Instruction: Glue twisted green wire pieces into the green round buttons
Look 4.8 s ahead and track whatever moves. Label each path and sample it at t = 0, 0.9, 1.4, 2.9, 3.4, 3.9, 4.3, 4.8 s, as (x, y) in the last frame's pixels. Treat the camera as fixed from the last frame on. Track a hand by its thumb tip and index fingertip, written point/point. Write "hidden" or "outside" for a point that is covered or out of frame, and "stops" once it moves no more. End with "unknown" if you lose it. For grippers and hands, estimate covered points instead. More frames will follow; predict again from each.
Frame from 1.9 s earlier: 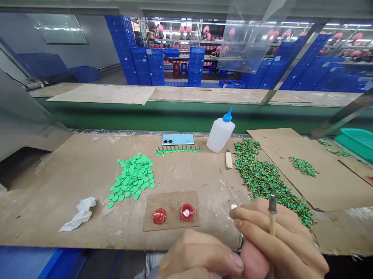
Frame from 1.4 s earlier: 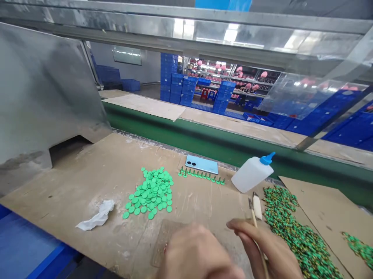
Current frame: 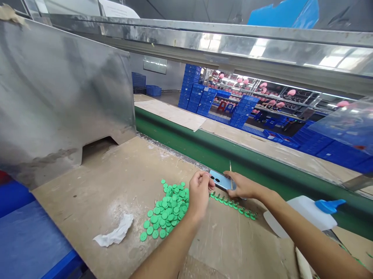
thin wooden glue stick with dark tip: (231, 177) hidden hidden (276, 191) (296, 254) outside outside outside
light blue smartphone: (223, 181) (236, 190) (240, 194) (229, 186) stops
left hand: (211, 172)/(210, 179) (207, 168)/(214, 166) (223, 186)/(218, 170) (206, 215)/(211, 216) (174, 245)/(177, 242) (178, 245)/(180, 244) (175, 246)/(180, 246) (182, 254)/(189, 246)

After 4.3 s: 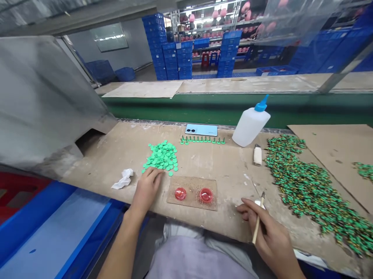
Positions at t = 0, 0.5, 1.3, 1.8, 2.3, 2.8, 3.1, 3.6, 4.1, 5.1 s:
thin wooden glue stick with dark tip: (258, 219) (257, 219) (306, 228) (304, 229) (276, 204) (233, 191) (229, 191) (227, 191) (251, 183) (239, 208)
green round button: hidden hidden (239, 223) (238, 223) (240, 226) hidden hidden hidden hidden (234, 215)
left hand: (162, 174)/(166, 174) (168, 177)/(172, 172) (234, 223)/(245, 215) (241, 224)/(242, 221) (240, 228)/(242, 221) (234, 223)/(242, 219) (233, 225)/(241, 220) (233, 227)/(241, 221) (236, 227)/(241, 228) unknown
right hand: (249, 216)/(243, 202) (248, 215)/(241, 202) (286, 214)/(274, 206) (281, 215)/(268, 207) (253, 201)/(248, 201) (218, 189)/(216, 194) (215, 189)/(214, 194) (214, 190)/(213, 195) (249, 179)/(242, 187) (252, 226)/(236, 204)

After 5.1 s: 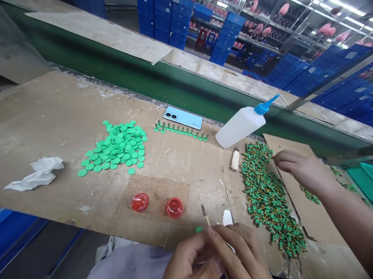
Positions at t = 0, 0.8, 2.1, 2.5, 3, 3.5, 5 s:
thin wooden glue stick with dark tip: (212, 232) outside (222, 278) (220, 272) (218, 274) hidden hidden
small blade with white-wrapped handle: (235, 160) (251, 174) outside outside outside outside outside
right hand: (222, 256)/(210, 231) (250, 180)/(255, 180) outside outside outside outside (240, 275)/outside

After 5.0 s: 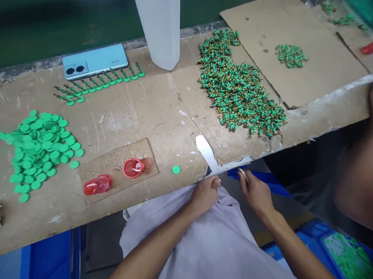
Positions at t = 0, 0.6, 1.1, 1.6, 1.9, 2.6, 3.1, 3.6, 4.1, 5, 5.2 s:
thin wooden glue stick with dark tip: hidden hidden hidden hidden hidden hidden hidden hidden (218, 185) (217, 186) (219, 203)
small blade with white-wrapped handle: (242, 174) (224, 178) (247, 172) (227, 180) (241, 175) (237, 176) (229, 185) (243, 176) (236, 178) (241, 182) (253, 192)
left hand: (225, 180)/(221, 186) (224, 177)/(222, 179) (224, 180)/(220, 183) (225, 180)/(222, 186) (225, 178)/(221, 187) (226, 182)/(223, 189) (226, 183)/(223, 189) (226, 184)/(223, 190) (227, 186)/(223, 192) (225, 186)/(225, 195) (233, 198)/(237, 216)
right hand: (235, 173)/(237, 177) (223, 177)/(224, 180) (241, 172)/(241, 169) (228, 182)/(227, 173) (240, 178)/(238, 171) (237, 181)/(232, 174) (232, 186)/(228, 179) (239, 177)/(238, 174) (234, 179)/(236, 184) (236, 183)/(234, 182) (250, 191)/(244, 183)

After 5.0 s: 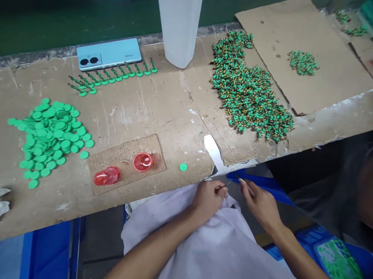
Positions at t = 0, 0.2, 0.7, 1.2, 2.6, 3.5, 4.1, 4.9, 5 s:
thin wooden glue stick with dark tip: (220, 188) (224, 203) (233, 228) (229, 225) (220, 208) (227, 220) (229, 210) (240, 214) (238, 211)
small blade with white-wrapped handle: (245, 185) (257, 195) (272, 217) (264, 214) (258, 227) (273, 206) (270, 213) (295, 232) (269, 213)
left hand: (229, 188)/(228, 196) (238, 199)/(241, 217) (249, 219)/(263, 238) (246, 220)/(255, 247) (234, 202)/(243, 214) (240, 215)/(245, 222) (242, 210)/(243, 218) (248, 215)/(252, 229) (249, 211)/(249, 225)
right hand: (240, 186)/(237, 184) (255, 194)/(248, 186) (272, 214)/(253, 207) (264, 214)/(248, 212) (267, 219)/(253, 215) (247, 207)/(246, 202) (244, 208)/(242, 201) (266, 224)/(257, 204) (268, 226)/(254, 202)

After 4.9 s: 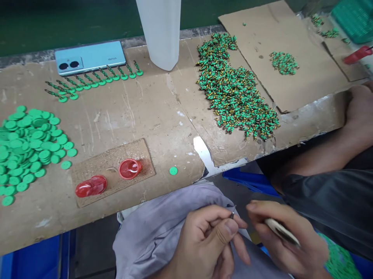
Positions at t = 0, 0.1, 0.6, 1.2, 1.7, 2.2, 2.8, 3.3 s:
thin wooden glue stick with dark tip: (230, 217) (228, 213) (216, 203) (215, 200) (216, 195) (215, 197) (207, 225) (208, 224)
small blade with white-wrapped handle: (282, 232) (257, 214) (235, 202) (230, 188) (228, 189) (231, 184) (233, 193) (237, 197)
left hand: (236, 217)/(243, 231) (237, 213)/(240, 226) (225, 200)/(227, 211) (222, 199)/(224, 213) (222, 195)/(225, 207) (221, 195)/(226, 206) (223, 192)/(226, 207) (221, 196)/(223, 209)
right hand: (256, 225)/(245, 205) (257, 227)/(243, 203) (238, 198)/(232, 196) (233, 194)/(232, 191) (233, 194)/(230, 190) stops

